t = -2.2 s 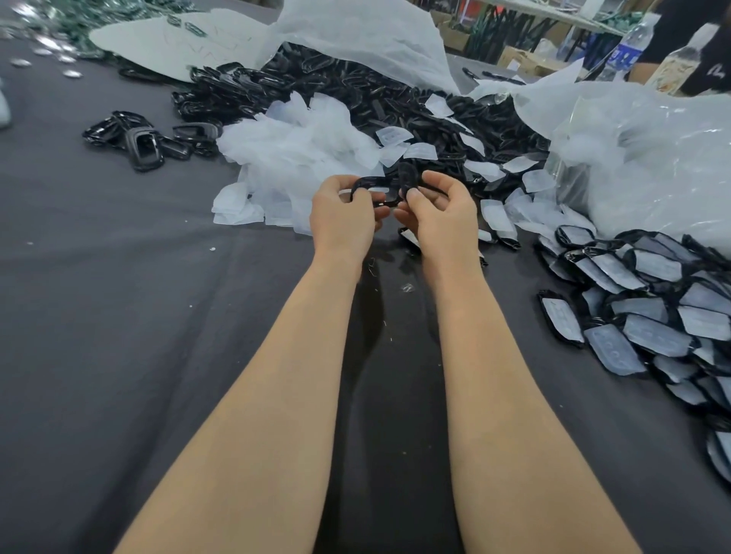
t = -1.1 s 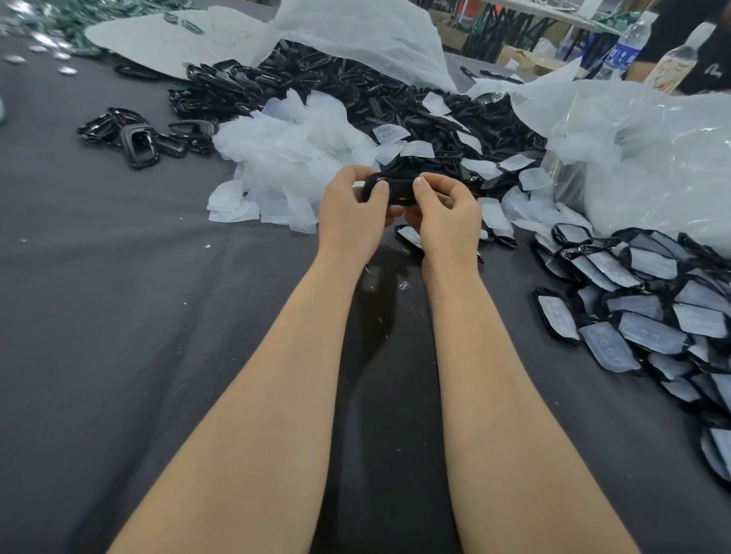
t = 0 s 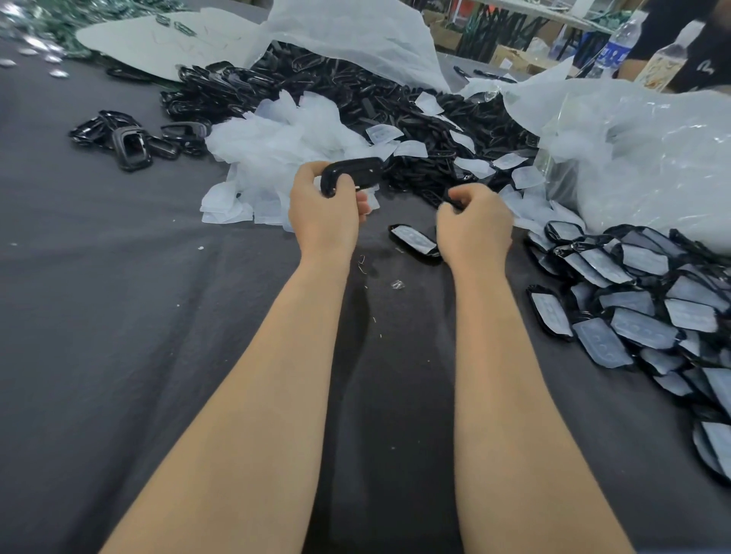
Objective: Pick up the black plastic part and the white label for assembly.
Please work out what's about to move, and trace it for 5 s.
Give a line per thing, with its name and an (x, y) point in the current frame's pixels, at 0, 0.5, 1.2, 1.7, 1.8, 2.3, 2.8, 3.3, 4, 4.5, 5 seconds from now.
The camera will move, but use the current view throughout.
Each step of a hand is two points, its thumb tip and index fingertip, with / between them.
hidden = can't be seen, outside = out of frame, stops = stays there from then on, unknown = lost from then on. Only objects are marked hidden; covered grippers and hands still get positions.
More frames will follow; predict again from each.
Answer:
black plastic key fob frame: (352, 175) (309, 156) (357, 177) (391, 174) (392, 175) (395, 177) (396, 180) (391, 176) (393, 183) (385, 188) (387, 190)
black plastic insert: (355, 174) (312, 154) (359, 176) hidden hidden hidden hidden hidden hidden hidden hidden
translucent white label: hidden hidden (396, 170) (392, 177) (395, 176) (398, 178) (401, 181) (395, 175) (397, 183) (393, 188) (393, 190)
left hand: (339, 182)/(337, 168) (301, 167)/(292, 157) (344, 180)/(344, 167) (378, 180)/(378, 164) (380, 181)/(380, 164) (380, 183)/(386, 163) (382, 161)/(388, 170) (387, 179)/(380, 164) (368, 187)/(380, 168) (384, 174)/(376, 183) (370, 178)/(377, 184)
right hand: (451, 202)/(450, 187) (369, 220)/(358, 212) (411, 172)/(409, 165) (410, 173)/(412, 175) (412, 174)/(416, 174) (409, 180)/(402, 183) (409, 177)/(407, 185) (404, 183)/(410, 177) (410, 193)/(407, 183) (409, 181)/(404, 182) (406, 179)/(407, 181)

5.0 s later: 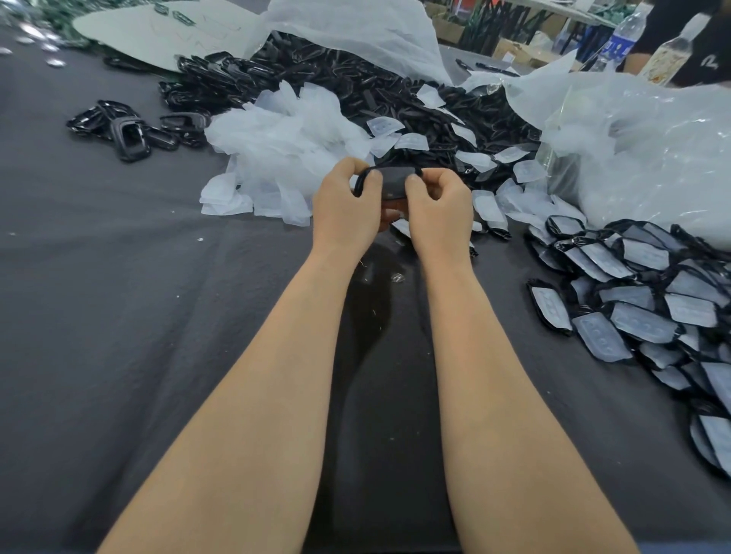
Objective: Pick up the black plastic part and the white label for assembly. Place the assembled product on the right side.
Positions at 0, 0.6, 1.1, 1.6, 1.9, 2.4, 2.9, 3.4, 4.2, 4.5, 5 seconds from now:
black plastic key fob frame: (388, 183) (398, 187) (410, 184) (538, 246) (554, 291) (547, 287) hidden hidden hidden hidden hidden
translucent white label: (394, 183) (403, 187) (411, 183) (541, 249) (554, 291) (548, 287) hidden hidden hidden hidden hidden
black plastic key fob frame: hidden hidden hidden hidden hidden hidden hidden hidden (409, 152) (386, 143) (307, 148)
left hand: (372, 171)/(378, 176) (393, 175)/(384, 179) (391, 186)/(386, 171) (518, 225)/(505, 210) (526, 260)/(527, 245) (418, 153)/(438, 198) (518, 202)/(506, 227) (384, 149)/(403, 163) (255, 122)/(264, 114) (350, 138)/(340, 132) (275, 148)/(279, 124)
right hand: (408, 172)/(408, 174) (420, 175)/(416, 184) (414, 190)/(426, 170) (553, 250)/(546, 254) (568, 290)/(568, 290) (420, 216)/(415, 213) (515, 260)/(508, 258) (444, 186)/(429, 167) (419, 177)/(425, 165) (400, 171)/(408, 148) (326, 231)/(334, 222)

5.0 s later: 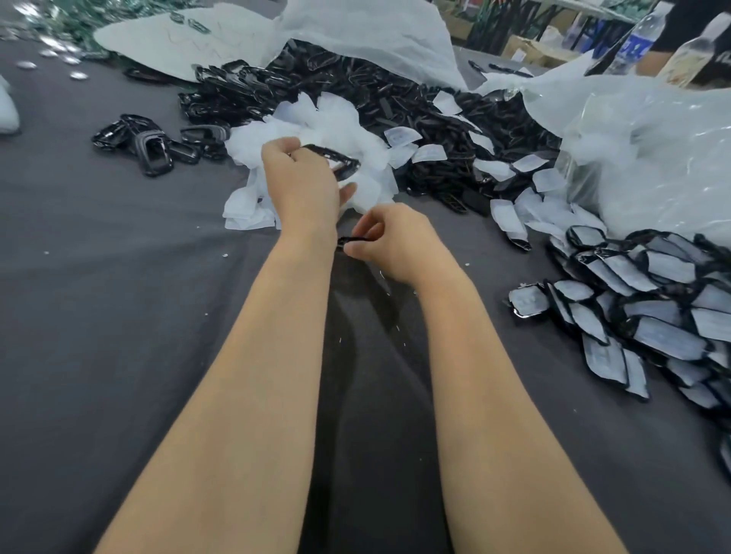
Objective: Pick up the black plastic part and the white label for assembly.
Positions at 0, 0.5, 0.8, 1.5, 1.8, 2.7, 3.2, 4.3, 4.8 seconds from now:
black plastic key fob frame: (329, 162) (370, 182) (367, 179) (387, 197) (390, 190) (403, 191) (406, 196) (315, 146) (366, 161)
black plastic insert: (352, 241) (413, 205) (413, 207) (425, 192) (429, 190) (407, 188) (410, 196) (317, 144) (370, 159)
left hand: (297, 162)/(302, 138) (368, 181)/(359, 156) (374, 180)/(369, 179) (370, 199)/(371, 186) (368, 193)/(375, 182) (391, 196)/(390, 185) (397, 193)/(396, 188) (303, 158)/(303, 159) (351, 167)/(351, 167)
right hand: (347, 244)/(355, 234) (439, 210)/(426, 196) (407, 208)/(419, 195) (430, 194)/(426, 196) (429, 194)/(431, 193) (423, 187)/(412, 194) (424, 194)/(423, 195) (386, 189)/(383, 179) (409, 210)/(417, 191)

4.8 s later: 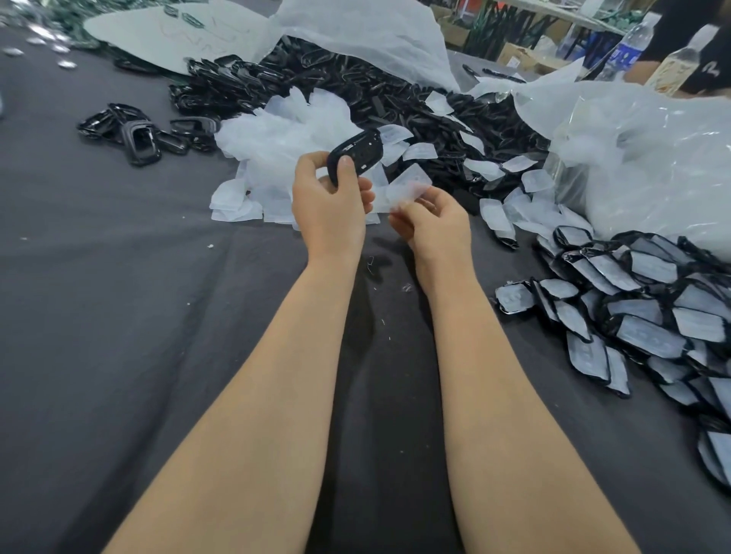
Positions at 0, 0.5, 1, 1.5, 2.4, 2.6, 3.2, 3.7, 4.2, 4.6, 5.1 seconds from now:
black plastic key fob frame: (355, 155) (370, 168) (374, 172) (376, 171) (379, 174) (389, 176) (387, 176) (405, 176) (410, 178) (410, 180) (398, 180)
black plastic insert: (359, 153) (373, 167) (377, 171) (378, 170) (382, 173) (391, 176) (389, 176) hidden hidden hidden hidden
translucent white label: (408, 186) (391, 209) (421, 186) (427, 180) (424, 178) (416, 193) (429, 184) (410, 181) (413, 180) (413, 181) (401, 179)
left hand: (340, 161)/(340, 161) (354, 171)/(356, 171) (357, 173)/(359, 173) (357, 172)/(361, 166) (362, 171)/(365, 164) (369, 175)/(373, 166) (366, 175)/(370, 166) (387, 179)/(392, 167) (390, 180)/(395, 167) (398, 174)/(402, 173) (395, 188)/(386, 175)
right hand: (398, 206)/(406, 188) (385, 209)/(379, 204) (420, 199)/(429, 195) (431, 185)/(434, 185) (410, 197)/(430, 175) (408, 196)/(422, 164) (440, 173)/(438, 174) (426, 175)/(425, 173) (420, 180)/(431, 181) (423, 181)/(427, 184) (411, 188)/(415, 185)

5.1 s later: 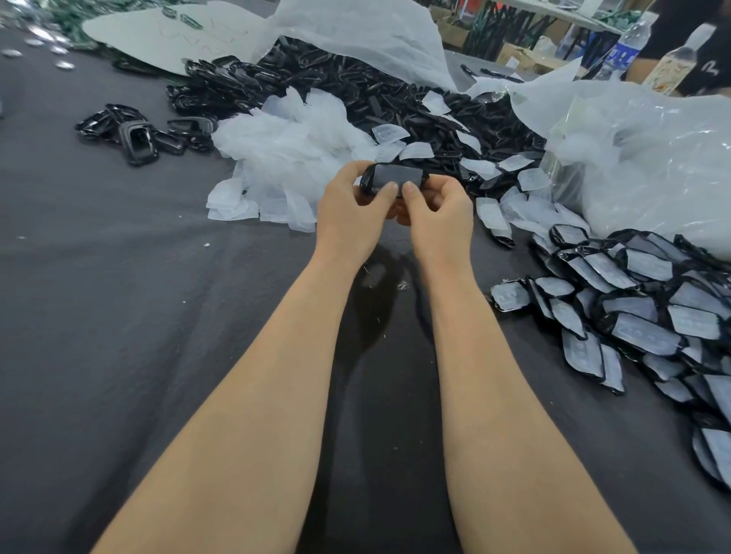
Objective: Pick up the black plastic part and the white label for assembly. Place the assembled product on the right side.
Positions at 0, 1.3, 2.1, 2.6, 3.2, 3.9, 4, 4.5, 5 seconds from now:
black plastic key fob frame: (394, 179) (391, 190) (395, 195) (403, 202) (395, 197) (398, 190) (396, 189) (503, 194) (600, 303)
translucent white label: (396, 178) (395, 189) (397, 195) (405, 201) (396, 197) (399, 189) (397, 188) (505, 195) (602, 304)
left hand: (390, 187)/(382, 174) (373, 179)/(383, 183) (374, 182)/(384, 188) (382, 190)/(393, 195) (374, 185)/(381, 189) (389, 199)/(384, 177) (381, 199)/(383, 174) (473, 200)/(477, 177) (587, 281)/(565, 263)
right hand: (407, 187)/(411, 184) (398, 190)/(402, 184) (417, 189)/(407, 180) (398, 194)/(403, 191) (412, 194)/(402, 197) (407, 199)/(417, 178) (404, 199)/(412, 172) (526, 200)/(525, 185) (633, 302)/(634, 301)

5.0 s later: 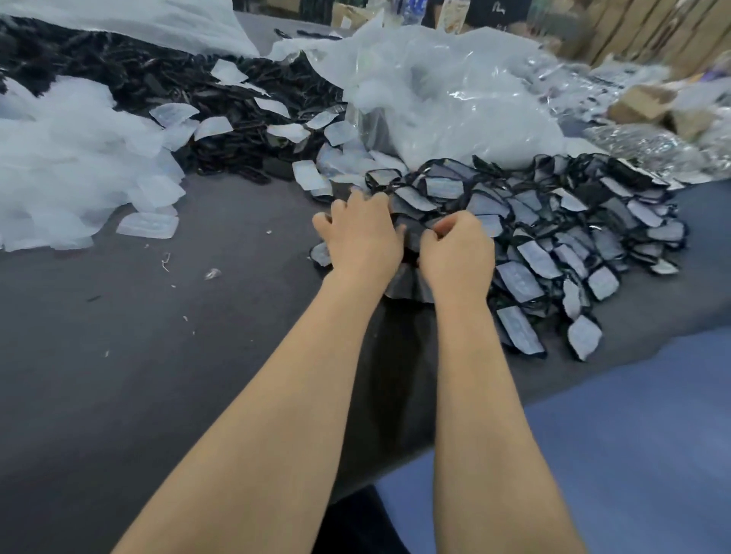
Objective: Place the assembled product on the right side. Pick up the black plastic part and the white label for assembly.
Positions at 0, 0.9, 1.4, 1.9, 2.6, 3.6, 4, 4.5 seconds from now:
black plastic key fob frame: outside outside outside outside (60, 99) (139, 193) (121, 176) (134, 172)
black plastic insert: hidden hidden hidden hidden hidden (214, 171) (172, 166) (151, 169)
left hand: (399, 217)/(381, 207) outside outside outside (48, 110)/(50, 99) (141, 197)/(139, 179) (94, 172)/(104, 167) (127, 170)/(123, 155)
right hand: (434, 225)/(438, 224) (115, 173)/(111, 155) outside outside (224, 176)/(235, 160) (219, 178)/(219, 171) (193, 172)/(174, 159) (176, 165)/(163, 158)

